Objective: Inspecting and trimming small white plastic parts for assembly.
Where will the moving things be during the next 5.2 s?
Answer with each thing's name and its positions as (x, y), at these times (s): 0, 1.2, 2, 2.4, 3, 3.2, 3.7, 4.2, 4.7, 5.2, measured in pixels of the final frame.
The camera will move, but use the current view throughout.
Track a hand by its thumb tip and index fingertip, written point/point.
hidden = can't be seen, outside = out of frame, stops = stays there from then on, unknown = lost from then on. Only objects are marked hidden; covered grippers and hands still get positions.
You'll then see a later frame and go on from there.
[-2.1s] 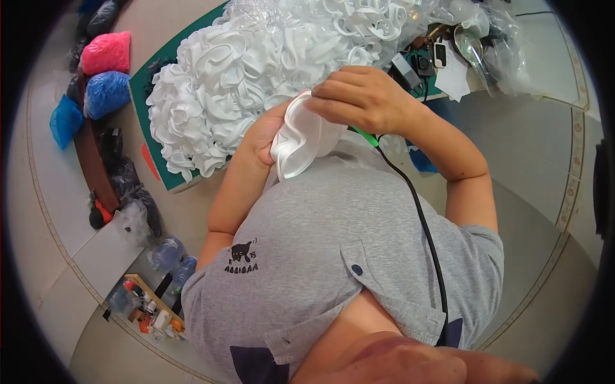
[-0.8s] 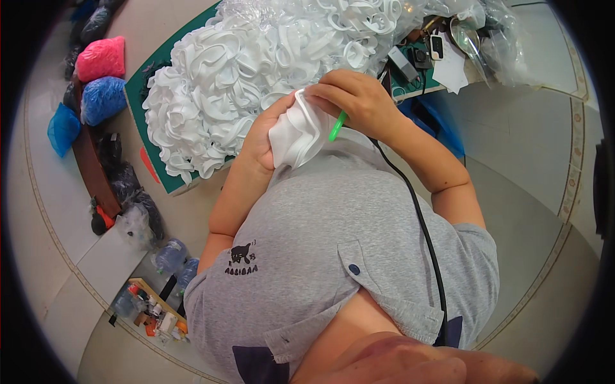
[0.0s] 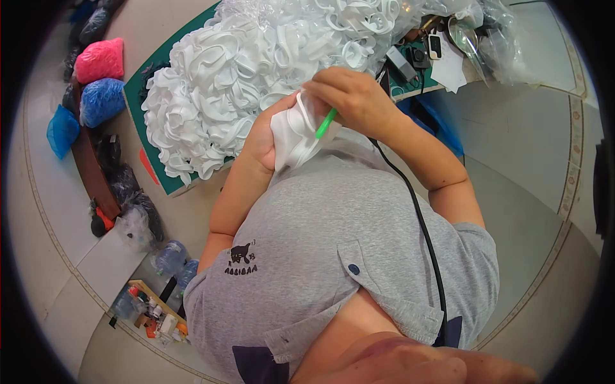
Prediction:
green-handled trimming knife: (327, 122) (355, 85) (333, 132) (457, 65) (363, 91) (345, 95) (340, 102) (353, 97) (311, 97) (322, 89)
white goggle-shaped plastic part: (298, 132) (309, 91) (301, 83) (298, 91) (301, 104) (296, 107) (300, 101) (308, 110) (310, 125) (308, 122)
left hand: (289, 93)/(311, 92) (313, 106)/(307, 83) (282, 85)/(289, 73) (276, 98)/(273, 72) (303, 106)/(293, 82) (303, 105)/(289, 83) (304, 107)/(293, 83) (282, 90)/(300, 82) (277, 88)/(303, 80) (279, 90)/(304, 85)
right hand: (322, 105)/(307, 90) (328, 71)/(334, 68) (319, 114)/(310, 102) (434, 41)/(430, 44) (347, 104)/(349, 97) (331, 103)/(326, 96) (332, 97)/(325, 82) (335, 104)/(341, 96) (316, 94)/(303, 78) (321, 90)/(309, 72)

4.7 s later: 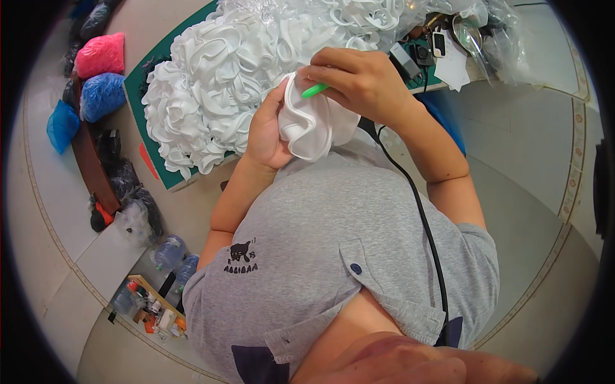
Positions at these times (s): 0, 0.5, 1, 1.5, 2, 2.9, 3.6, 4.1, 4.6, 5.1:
green-handled trimming knife: (315, 90) (327, 83) (313, 109) (317, 113) (330, 101) (317, 122) (317, 129) (365, 82) (349, 119) (311, 96)
white goggle-shaped plastic part: (313, 119) (311, 116) (313, 129) (313, 131) (313, 125) (315, 135) (317, 139) (309, 115) (294, 105) (286, 104)
left hand: (280, 81)/(307, 73) (282, 83)/(307, 79) (288, 87)/(311, 86) (291, 86)/(314, 87) (294, 86)/(315, 89) (298, 88)/(318, 94) (300, 93)/(319, 97) (284, 83)/(310, 83) (262, 77)/(290, 72) (259, 77)/(287, 69)
right hand: (320, 88)/(307, 71) (326, 84)/(313, 65) (323, 98)/(302, 84) (329, 100)/(305, 88) (332, 97)/(315, 80) (329, 108)/(305, 97) (327, 111)/(305, 102) (352, 97)/(360, 84) (340, 130)/(345, 118) (301, 109)/(311, 102)

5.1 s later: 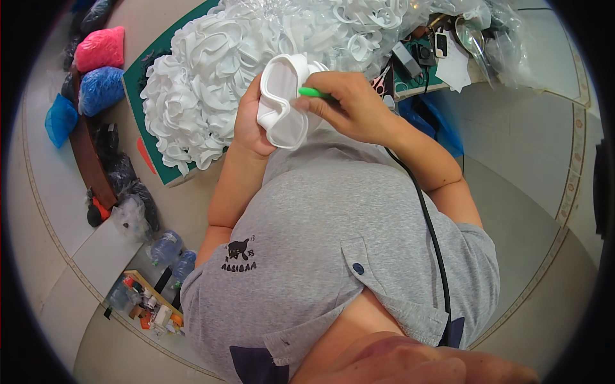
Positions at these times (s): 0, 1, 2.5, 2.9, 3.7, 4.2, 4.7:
green-handled trimming knife: (313, 93) (298, 110) (315, 112) (317, 105) (415, 25) (348, 76) (394, 36)
white goggle-shaped plastic part: (287, 100) (308, 142) (312, 144) (314, 141) (302, 107) (311, 76) (310, 67)
left hand: (261, 72)/(290, 65) (297, 94)/(325, 98) (318, 103)/(340, 110) (317, 100)/(343, 109) (289, 77)/(311, 78) (263, 55)/(314, 54) (300, 73)/(302, 58)
right hand: (303, 105)/(313, 99) (309, 108)/(304, 95) (330, 116)/(320, 103) (326, 113)/(316, 101) (383, 38)/(385, 30) (323, 96)/(316, 70) (376, 24)/(350, 23)

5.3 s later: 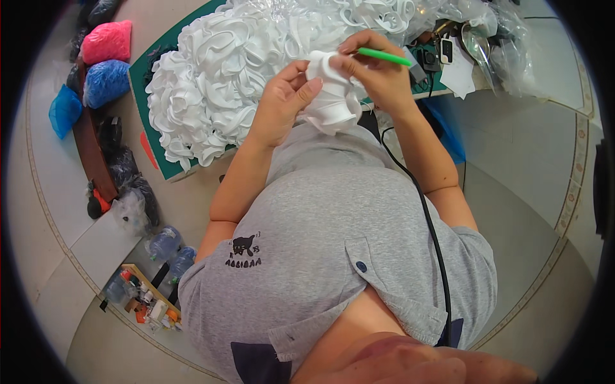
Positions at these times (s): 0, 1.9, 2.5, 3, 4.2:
green-handled trimming knife: (381, 56) (424, 47) (355, 108) (457, 51) (396, 51)
white goggle-shaped plastic part: (332, 92) (321, 107) (311, 105) (314, 84) (308, 95)
left hand: (320, 82)/(321, 65) (284, 77)/(309, 61) (284, 68)/(287, 54) (253, 79)/(258, 74) (284, 85)/(295, 73)
right hand: (336, 63)/(341, 52) (375, 52)/(361, 45) (335, 83)/(341, 79) (443, 24)/(452, 27) (360, 46)/(346, 44)

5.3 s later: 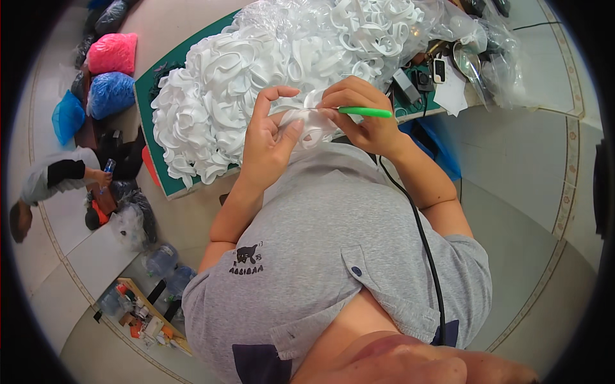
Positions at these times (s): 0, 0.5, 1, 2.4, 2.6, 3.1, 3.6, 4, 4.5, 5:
green-handled trimming knife: (363, 111) (360, 127) (488, 113) (425, 22) (417, 38) (379, 87) (385, 96) (384, 97) (382, 100) (388, 98)
white goggle-shaped plastic part: (309, 121) (310, 134) (389, 85) hidden hidden hidden hidden hidden hidden hidden
white goggle-shaped plastic part: hidden hidden hidden (294, 102) (291, 103) (316, 94) (325, 108) (317, 108) (315, 106) (321, 109)
left hand: (304, 124)/(295, 92) (306, 131)/(311, 91) (289, 112)/(278, 72) (286, 119)/(275, 107) (279, 114)/(267, 100) (294, 86)/(309, 77) (278, 91)/(298, 85) (273, 90)/(291, 87) (272, 90)/(293, 82) (276, 92)/(292, 87)
right hand: (327, 112)/(327, 107) (344, 110)/(336, 95) (487, 77)/(492, 73) (411, 16)/(413, 17) (404, 30)/(407, 30) (355, 75)/(347, 79) (355, 82)/(349, 89) (354, 84)/(348, 90) (351, 87)/(349, 92) (360, 87)/(353, 95)

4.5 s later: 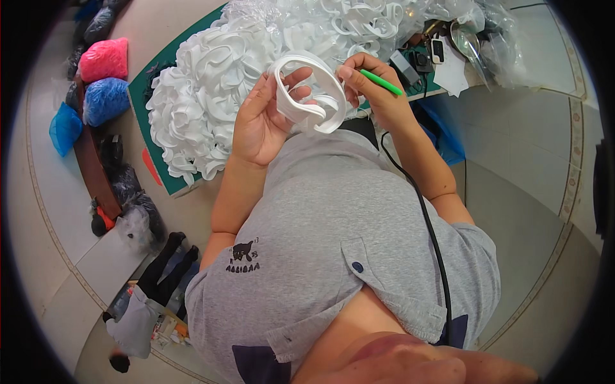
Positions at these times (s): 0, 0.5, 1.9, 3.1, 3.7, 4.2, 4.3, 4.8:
green-handled trimming knife: (380, 82) (385, 79) (369, 121) (435, 99) outside (413, 13) (404, 26) (462, 112)
white goggle-shaped plastic part: (309, 92) (316, 96) (311, 103) (369, 62) hidden hidden hidden hidden
white goggle-shaped plastic part: hidden hidden hidden hidden (307, 107) (312, 100) (310, 91) (421, 100)
left hand: (263, 80)/(284, 69) (268, 81)/(284, 75) (293, 85)/(297, 79) (295, 96)/(279, 71) (294, 125)/(302, 96) (292, 113)/(297, 103) (293, 108)/(295, 101) (303, 106)/(303, 91)
right hand: (346, 70)/(344, 75) (355, 69)/(348, 78) (329, 106)/(325, 97) (424, 53)/(438, 54) outside (403, 4)/outside (387, 19)/(386, 11) (431, 100)/(436, 92)

